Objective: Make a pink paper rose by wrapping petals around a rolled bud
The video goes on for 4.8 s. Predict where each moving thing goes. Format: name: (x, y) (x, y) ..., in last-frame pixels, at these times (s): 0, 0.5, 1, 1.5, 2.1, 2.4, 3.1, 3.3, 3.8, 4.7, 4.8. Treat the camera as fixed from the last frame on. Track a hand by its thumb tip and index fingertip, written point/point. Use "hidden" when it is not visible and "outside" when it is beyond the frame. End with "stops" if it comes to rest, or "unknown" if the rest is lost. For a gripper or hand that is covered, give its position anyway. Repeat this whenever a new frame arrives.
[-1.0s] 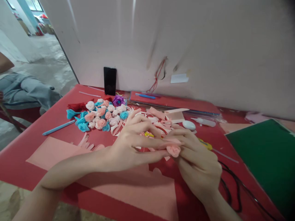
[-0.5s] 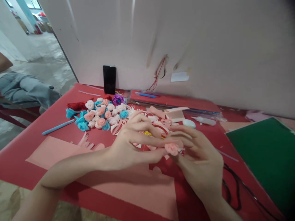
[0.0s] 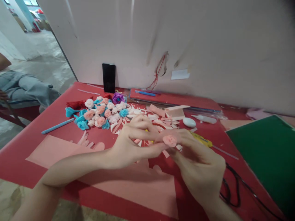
pink paper rose on a wire stem: (170, 141) (166, 131) (174, 135) (169, 139) (166, 143) (164, 141) (159, 153) (156, 160) (152, 162) (155, 159) (156, 157)
left hand: (171, 143)/(171, 147) (169, 137)/(166, 146) (167, 140)/(169, 133) (169, 148)/(162, 141) (172, 154)/(156, 146) (169, 152)/(150, 143) (168, 164)/(179, 133) (160, 165)/(186, 144) (162, 167)/(177, 175) (159, 164)/(180, 160) (158, 161)/(177, 153)
right hand: (162, 143)/(162, 143) (164, 138)/(159, 134) (167, 141)/(164, 143) (160, 144)/(156, 149) (157, 147)/(154, 154) (159, 147)/(153, 154) (170, 153)/(163, 161) (169, 158)/(165, 172) (165, 165)/(168, 186) unknown

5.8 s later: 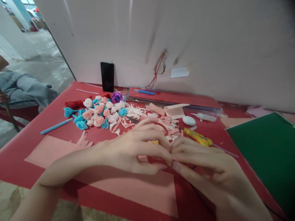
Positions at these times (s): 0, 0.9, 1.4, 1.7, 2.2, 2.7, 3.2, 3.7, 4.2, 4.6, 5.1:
pink paper rose on a wire stem: (158, 160) (157, 155) (157, 152) (158, 152) (154, 144) (157, 141) (157, 144) (167, 138) (163, 145) (161, 155) (162, 163)
left hand: (167, 163)/(168, 167) (167, 155)/(164, 156) (170, 153)/(171, 149) (164, 151)/(171, 152) (155, 140)/(162, 139) (160, 142)/(164, 141) (160, 142)/(156, 143) (162, 135)/(163, 137) (157, 138)/(160, 141) (164, 147)/(159, 151) (166, 153)/(158, 160)
right hand: (167, 158)/(172, 172) (172, 158)/(165, 163) (172, 156)/(159, 151) (175, 152)/(163, 154) (165, 142)/(156, 140) (169, 139)/(161, 140) (168, 140)/(159, 140) (173, 136)/(161, 136) (173, 140)/(162, 143) (174, 143)/(163, 147) (175, 141)/(164, 148)

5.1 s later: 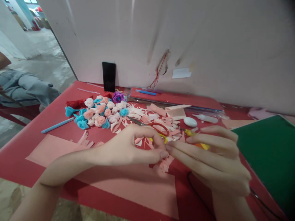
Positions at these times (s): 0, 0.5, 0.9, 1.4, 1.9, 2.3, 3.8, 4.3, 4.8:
pink paper rose on a wire stem: (165, 164) (173, 149) (168, 140) (169, 143) (171, 142) (170, 139) (166, 145) stops
left hand: (169, 155)/(160, 161) (163, 147)/(165, 144) (170, 145)/(164, 144) (159, 144)/(159, 155) (173, 153)/(167, 158) (157, 133)/(156, 141) unknown
right hand: (177, 143)/(166, 149) (172, 143)/(164, 148) (159, 145)/(155, 158) (157, 152)/(153, 169) (159, 153)/(161, 178) (167, 150)/(167, 167) (154, 154)/(149, 173) (154, 151)/(152, 170) (159, 152)/(151, 159)

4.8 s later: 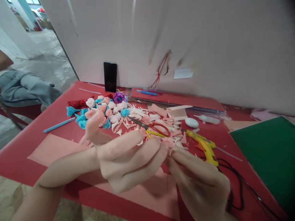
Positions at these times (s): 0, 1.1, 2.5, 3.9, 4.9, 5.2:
pink paper rose on a wire stem: (168, 145) (174, 143) (168, 145) (165, 147) (191, 170) (188, 171)
right hand: (161, 153)/(154, 160) (165, 154)/(156, 165) (155, 153)/(149, 162) (167, 152)/(160, 168) (176, 152)/(175, 141) (180, 158)/(178, 141)

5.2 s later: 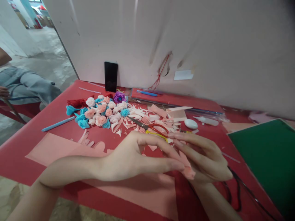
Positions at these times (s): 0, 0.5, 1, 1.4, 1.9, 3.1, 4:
pink paper rose on a wire stem: (188, 171) (187, 177) (188, 176) (181, 180) (196, 160) (186, 160) (186, 167)
left hand: (186, 167)/(186, 171) (187, 165)/(180, 171) (191, 175)/(189, 177) (187, 176)/(182, 183) (176, 150)/(177, 158) (181, 169)/(160, 164) (191, 172)/(162, 164)
right hand: (180, 158)/(179, 142) (173, 150)/(183, 144) (176, 161)/(183, 144) (182, 159)/(186, 149) unknown

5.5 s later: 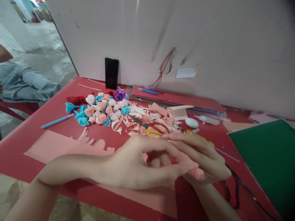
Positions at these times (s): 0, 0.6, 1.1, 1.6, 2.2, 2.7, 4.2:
pink paper rose on a wire stem: (196, 171) (195, 171) (187, 169) (190, 160) (182, 142) (181, 150) (179, 151)
left hand: (192, 166)/(193, 172) (187, 160)/(190, 175) (183, 158)/(190, 170) (173, 143)/(188, 149) (170, 141)/(177, 146) (170, 151)/(179, 148) (174, 148)/(173, 150)
right hand: (183, 157)/(173, 142) (180, 157)/(172, 140) (174, 154)/(173, 139) (179, 151)/(176, 139) (167, 139)/(160, 146) (164, 141)/(168, 160) (168, 143)/(160, 142)

